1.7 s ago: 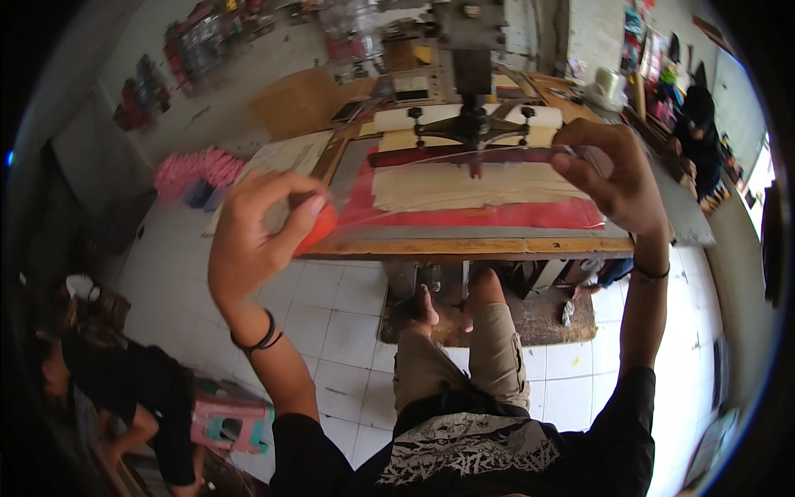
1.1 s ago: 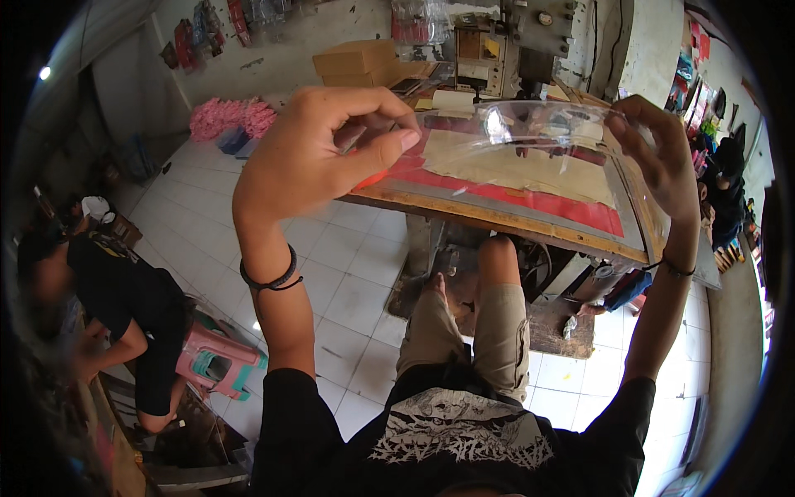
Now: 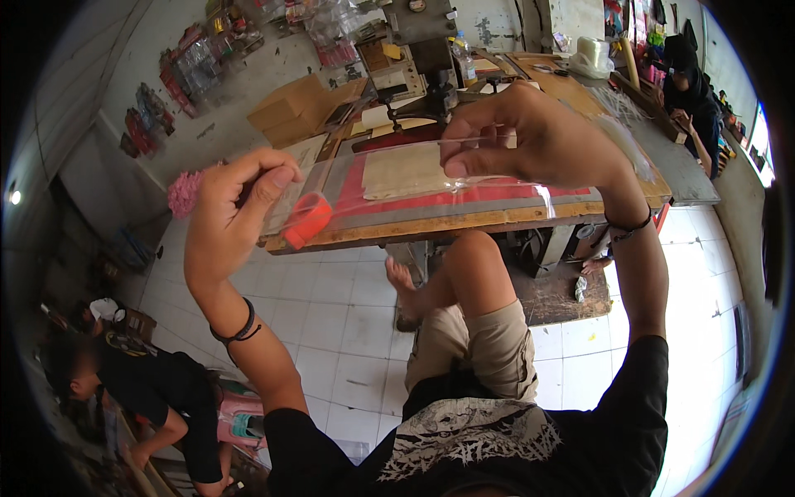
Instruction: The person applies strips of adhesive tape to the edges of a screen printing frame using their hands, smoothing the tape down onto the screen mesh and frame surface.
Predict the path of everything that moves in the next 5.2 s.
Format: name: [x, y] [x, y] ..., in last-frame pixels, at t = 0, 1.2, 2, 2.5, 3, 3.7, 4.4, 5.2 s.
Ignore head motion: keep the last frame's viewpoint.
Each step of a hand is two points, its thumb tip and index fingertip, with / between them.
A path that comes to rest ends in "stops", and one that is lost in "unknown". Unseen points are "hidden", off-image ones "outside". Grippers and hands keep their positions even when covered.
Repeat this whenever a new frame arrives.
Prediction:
clear plastic film strip: [404, 178] [417, 97] [420, 67] [439, 88] [438, 87] [432, 76] [441, 71] [428, 77]
left hand: [290, 173]/[290, 182] [338, 109]/[329, 109] [389, 67]/[382, 56] [421, 82]/[421, 81] [419, 87]/[413, 85] [386, 81]/[382, 77] [393, 83]/[394, 79] [407, 75]/[409, 74]
right hand: [456, 172]/[444, 158] [453, 79]/[442, 73] [454, 56]/[447, 53] [453, 74]/[451, 75] [451, 73]/[446, 77] [481, 50]/[478, 44] [491, 41]/[494, 37] [435, 72]/[428, 59]

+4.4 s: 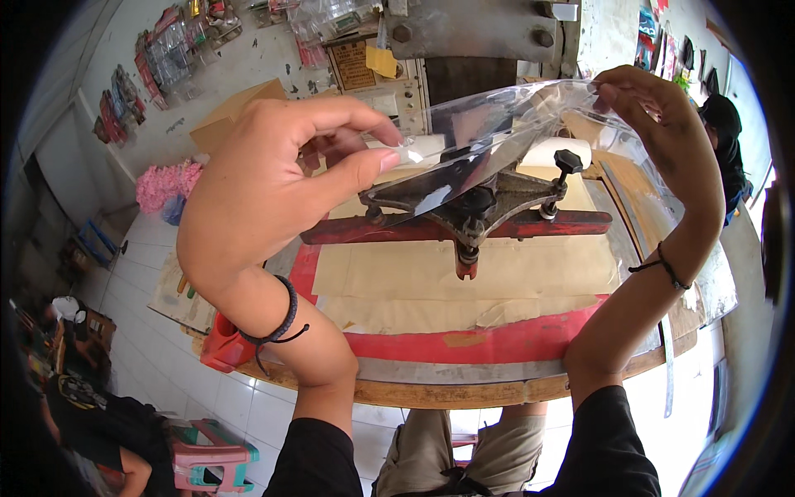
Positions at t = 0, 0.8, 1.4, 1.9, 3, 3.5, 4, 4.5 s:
clear plastic film strip: [497, 139] [473, 166] [480, 182] [484, 185] [492, 170] [490, 158] [487, 110] [496, 96]
left hand: [378, 159]/[382, 145] [419, 153]/[424, 143] [430, 179]/[422, 172] [432, 173]/[424, 169] [371, 144]/[363, 155] [352, 160]/[339, 171] [316, 148]/[308, 149] [374, 77]/[354, 82]
right hand: [603, 95]/[598, 84] [491, 153]/[481, 111] [502, 181]/[496, 167] [503, 186]/[493, 172] [575, 175]/[571, 150] [579, 139]/[575, 122] [618, 72]/[624, 49] [613, 92]/[615, 86]

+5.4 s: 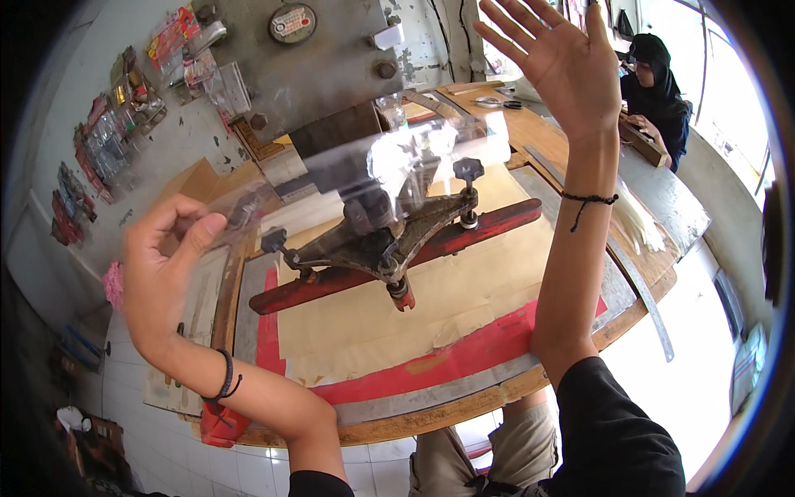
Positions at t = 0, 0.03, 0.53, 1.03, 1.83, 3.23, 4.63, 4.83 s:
clear plastic film strip: [360, 174] [367, 180] [386, 258] [433, 306] [425, 305] [415, 307] [423, 311] [415, 316]
left hand: [220, 218]/[204, 229] [226, 219]/[210, 231] [248, 243]/[242, 245] [377, 348]/[382, 329] [371, 326]/[368, 311] [338, 333]/[334, 309] [345, 333]/[346, 321] [348, 368]/[348, 354]
right hand: [593, 3]/outside [594, 2]/outside [466, 228]/[442, 174] [483, 267]/[486, 261] [490, 264]/[486, 256] [516, 266]/[489, 251] [505, 273]/[495, 251] [524, 314]/[521, 291]

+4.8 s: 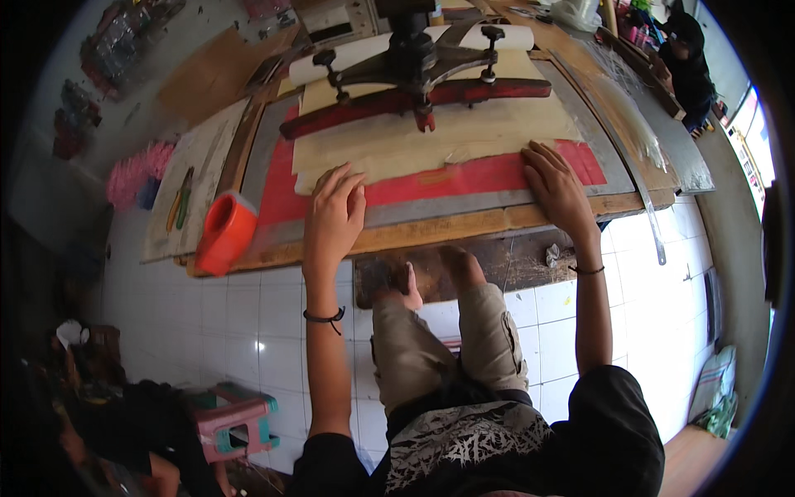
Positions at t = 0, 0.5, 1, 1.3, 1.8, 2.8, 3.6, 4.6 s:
left hand: [360, 186]/[362, 174] [351, 192]/[353, 185] stops
right hand: [531, 166]/[529, 147] [537, 219]/[535, 199] [535, 222]/[534, 207] stops

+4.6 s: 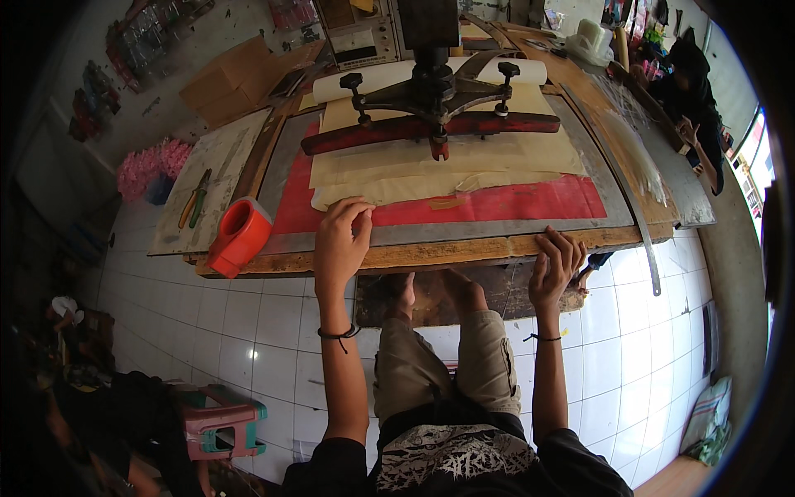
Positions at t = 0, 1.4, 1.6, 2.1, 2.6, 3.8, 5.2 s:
clear plastic film strip: [447, 162] [447, 162] [447, 162] [447, 162] [447, 162] [447, 162] [441, 179]
left hand: [367, 211]/[368, 205] [383, 214]/[382, 205] [381, 217]/[378, 203] [380, 218]/[379, 204] [375, 215]/[375, 206] [369, 210]/[370, 204] [407, 192]/[397, 164]
right hand: [540, 251]/[539, 238] [553, 234]/[552, 227] [516, 179]/[516, 171] [494, 179]/[504, 152] [490, 173]/[507, 147] [489, 170]/[502, 156] [504, 196]/[500, 182]

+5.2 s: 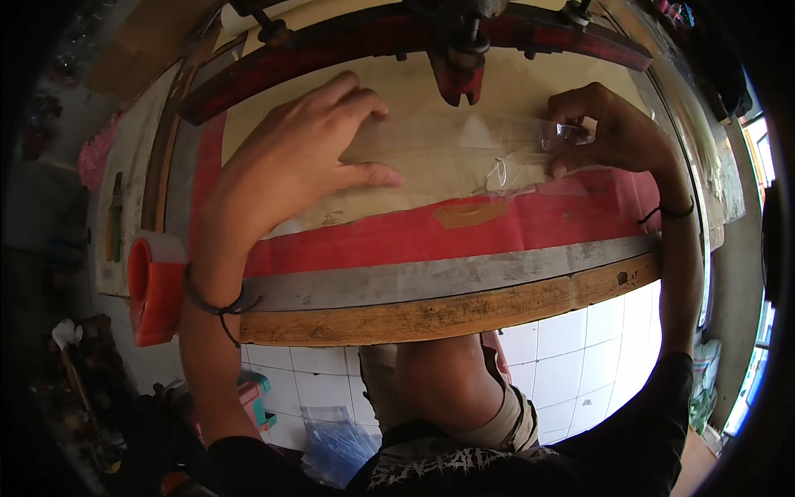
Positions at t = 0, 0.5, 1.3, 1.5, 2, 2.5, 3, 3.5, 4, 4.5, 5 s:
clear plastic film strip: [453, 149] [472, 158] [489, 167] [489, 168] [493, 167] [487, 176] [494, 176] [468, 166] [429, 173] [455, 163] [446, 136]
left hand: [389, 173]/[364, 119] [374, 197]/[327, 155] [359, 208]/[320, 160] [351, 215]/[313, 161] [357, 219]/[311, 170] [370, 210]/[320, 186] [324, 225]/[298, 198] [322, 235]/[313, 210] [330, 237]/[332, 211] [352, 199]/[339, 185] [304, 149]/[299, 119]
right hand: [556, 175]/[551, 148] [553, 173]/[548, 145] [551, 171]/[529, 150] [554, 173]/[533, 152] [553, 173]/[538, 158] [551, 152]/[547, 144] [569, 160]/[552, 160] [566, 128]/[561, 111] [582, 120]/[575, 98] [562, 127]/[556, 117] [571, 108]/[572, 93]

